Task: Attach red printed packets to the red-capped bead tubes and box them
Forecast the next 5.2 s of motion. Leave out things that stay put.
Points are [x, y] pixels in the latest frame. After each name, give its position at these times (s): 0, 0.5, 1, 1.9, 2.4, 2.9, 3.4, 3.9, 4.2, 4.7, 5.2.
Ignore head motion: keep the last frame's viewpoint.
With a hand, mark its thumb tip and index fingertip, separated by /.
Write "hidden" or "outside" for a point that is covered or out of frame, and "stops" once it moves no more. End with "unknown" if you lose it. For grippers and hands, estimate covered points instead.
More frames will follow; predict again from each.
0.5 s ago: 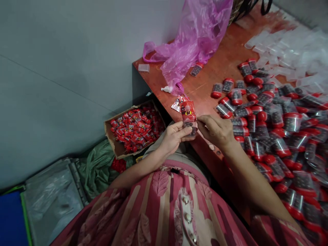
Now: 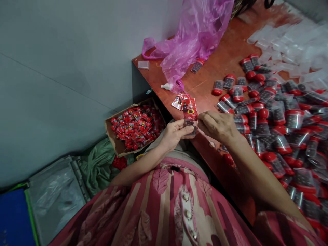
red-capped bead tube: [191, 127] [186, 121] [187, 122] [186, 125] [192, 127] [193, 126] [192, 127] [191, 127] [191, 126] [190, 125] [186, 126]
red printed packet: [190, 109] [184, 105] [181, 108] [182, 109] [192, 110] [193, 111] [191, 111] [192, 112] [191, 112] [188, 111] [182, 113]
left hand: [195, 127]/[195, 122] [191, 122]/[190, 120] [192, 116]/[190, 119] [186, 119]/[190, 117] [189, 118]/[187, 128] [187, 122]/[188, 120] [185, 121]/[186, 123] [184, 120]/[184, 123] [184, 121]/[184, 123] [184, 119]/[185, 122] [189, 119]/[186, 125]
right hand: [199, 120]/[200, 122] [195, 131]/[195, 132] [190, 129]/[191, 127] [188, 130]/[188, 124] [192, 129]/[187, 132] [197, 127]/[191, 130] [193, 129]/[188, 131] [191, 130]/[188, 133] [192, 129]/[188, 132] [191, 128]/[187, 131] [190, 131]/[189, 129]

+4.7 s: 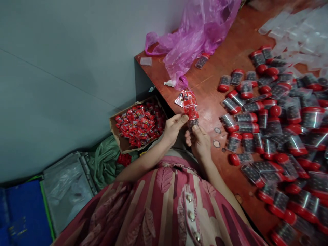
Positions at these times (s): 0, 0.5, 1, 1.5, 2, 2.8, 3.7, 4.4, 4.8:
red-capped bead tube: [193, 123] [189, 125] [187, 125] [186, 126] hidden hidden hidden hidden hidden
red printed packet: [191, 109] [185, 111] [182, 114] [180, 119] hidden hidden hidden hidden hidden
red-capped bead tube: [224, 83] [224, 83] [224, 83] [224, 83] [224, 83] [224, 83] [225, 86] [199, 118] [201, 120]
red printed packet: hidden hidden hidden hidden hidden [193, 98] [182, 103] [195, 104] [199, 103]
left hand: [187, 116]/[187, 120] [192, 117]/[188, 124] [191, 122]/[193, 123] [190, 128]/[188, 134] [183, 110]/[180, 103] [192, 106]/[193, 104] [182, 101]/[181, 106] [199, 106]/[196, 109] [205, 110]/[201, 117]
right hand: [194, 126]/[190, 129] [193, 130]/[192, 127] [191, 129]/[190, 128] [187, 130]/[194, 130] [194, 124]/[197, 126] [198, 101]/[202, 97] [215, 93]/[220, 89] [196, 123]/[199, 121] [202, 120]/[201, 123]

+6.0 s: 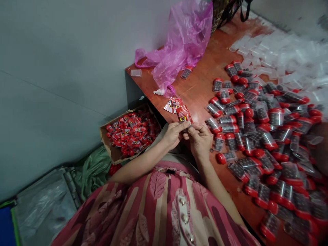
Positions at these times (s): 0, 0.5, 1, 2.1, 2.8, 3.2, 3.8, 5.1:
red-capped bead tube: [186, 72] [186, 72] [186, 72] [183, 74] [179, 122] [186, 121] [186, 120] [181, 124]
red printed packet: hidden hidden hidden [170, 114] [169, 106] [177, 107] [181, 107] [177, 110]
left hand: [192, 123]/[191, 128] [160, 121]/[167, 123] [179, 107]/[181, 104] [168, 111]/[171, 115] [169, 107]/[170, 111] [180, 109]/[180, 113] [187, 115]/[188, 118] [183, 117]/[184, 119]
right hand: [190, 128]/[194, 128] [188, 124]/[191, 126] [186, 115]/[188, 118] [178, 66]/[180, 67] [180, 130]/[184, 123] [186, 129]/[190, 122] [187, 127]/[192, 121] [185, 130]/[187, 127]

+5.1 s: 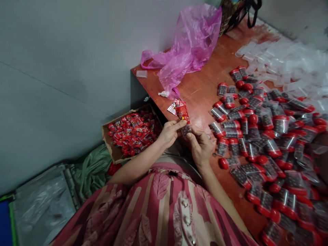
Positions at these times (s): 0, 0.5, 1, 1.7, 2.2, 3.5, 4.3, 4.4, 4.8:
red-capped bead tube: [186, 127] [187, 128] [186, 128] [189, 133] [183, 130] hidden hidden hidden hidden
red printed packet: [182, 113] [184, 115] [182, 115] [187, 121] [180, 119] hidden hidden hidden hidden
left hand: [188, 121]/[188, 123] [190, 122]/[188, 125] [187, 123]/[186, 124] [190, 130]/[191, 131] [185, 125]/[185, 128] [144, 136]/[143, 128] [131, 132]/[125, 124] [132, 126]/[127, 119] [126, 137]/[120, 133]

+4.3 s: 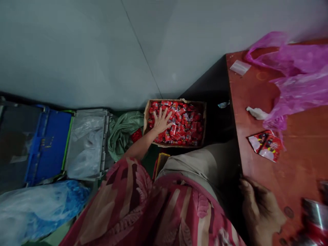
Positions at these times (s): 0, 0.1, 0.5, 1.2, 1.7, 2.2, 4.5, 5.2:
red printed packet: hidden hidden hidden hidden hidden hidden [312, 170] outside
left hand: [173, 122]/[171, 111] [178, 117]/[176, 107] [164, 122]/[160, 115] [184, 135]/[182, 123] [173, 145]/[172, 136] [240, 150]/[246, 138] outside/[302, 168] outside
right hand: [244, 184]/[244, 179] [245, 184]/[245, 181] [247, 181]/[244, 179] [247, 183]/[245, 179] [246, 185]/[242, 180] [247, 184]/[242, 180] outside outside/[322, 234]

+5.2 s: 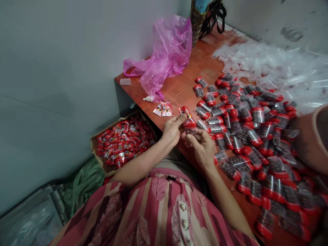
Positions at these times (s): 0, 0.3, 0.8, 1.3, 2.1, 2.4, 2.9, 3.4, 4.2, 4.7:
red-capped bead tube: [190, 128] [193, 129] [193, 131] [189, 139] [177, 139] [153, 134] hidden hidden hidden hidden
red printed packet: [186, 115] [190, 116] [191, 117] [185, 125] [174, 128] [145, 129] hidden hidden hidden hidden
red-capped bead tube: [202, 113] [202, 113] [202, 113] [202, 113] [202, 113] [202, 113] [202, 113] [202, 113] [187, 112] [185, 116]
red printed packet: hidden hidden hidden hidden hidden hidden hidden [175, 114] [168, 120] [163, 115]
left hand: [187, 114]/[184, 117] [196, 123]/[193, 124] [196, 127]/[195, 131] [190, 134]/[190, 139] [179, 137]/[180, 140] [151, 137]/[159, 137] [168, 113]/[168, 107] [173, 120]/[174, 114] [172, 120]/[171, 124] [162, 116]/[164, 118]
right hand: [189, 135]/[192, 133] [191, 136]/[195, 134] [192, 135]/[194, 135] [189, 139]/[191, 139] [179, 141]/[186, 139] [169, 144]/[174, 139] [176, 138]/[178, 140] [178, 115]/[182, 110] [192, 112]/[186, 110] [182, 121]/[184, 121]

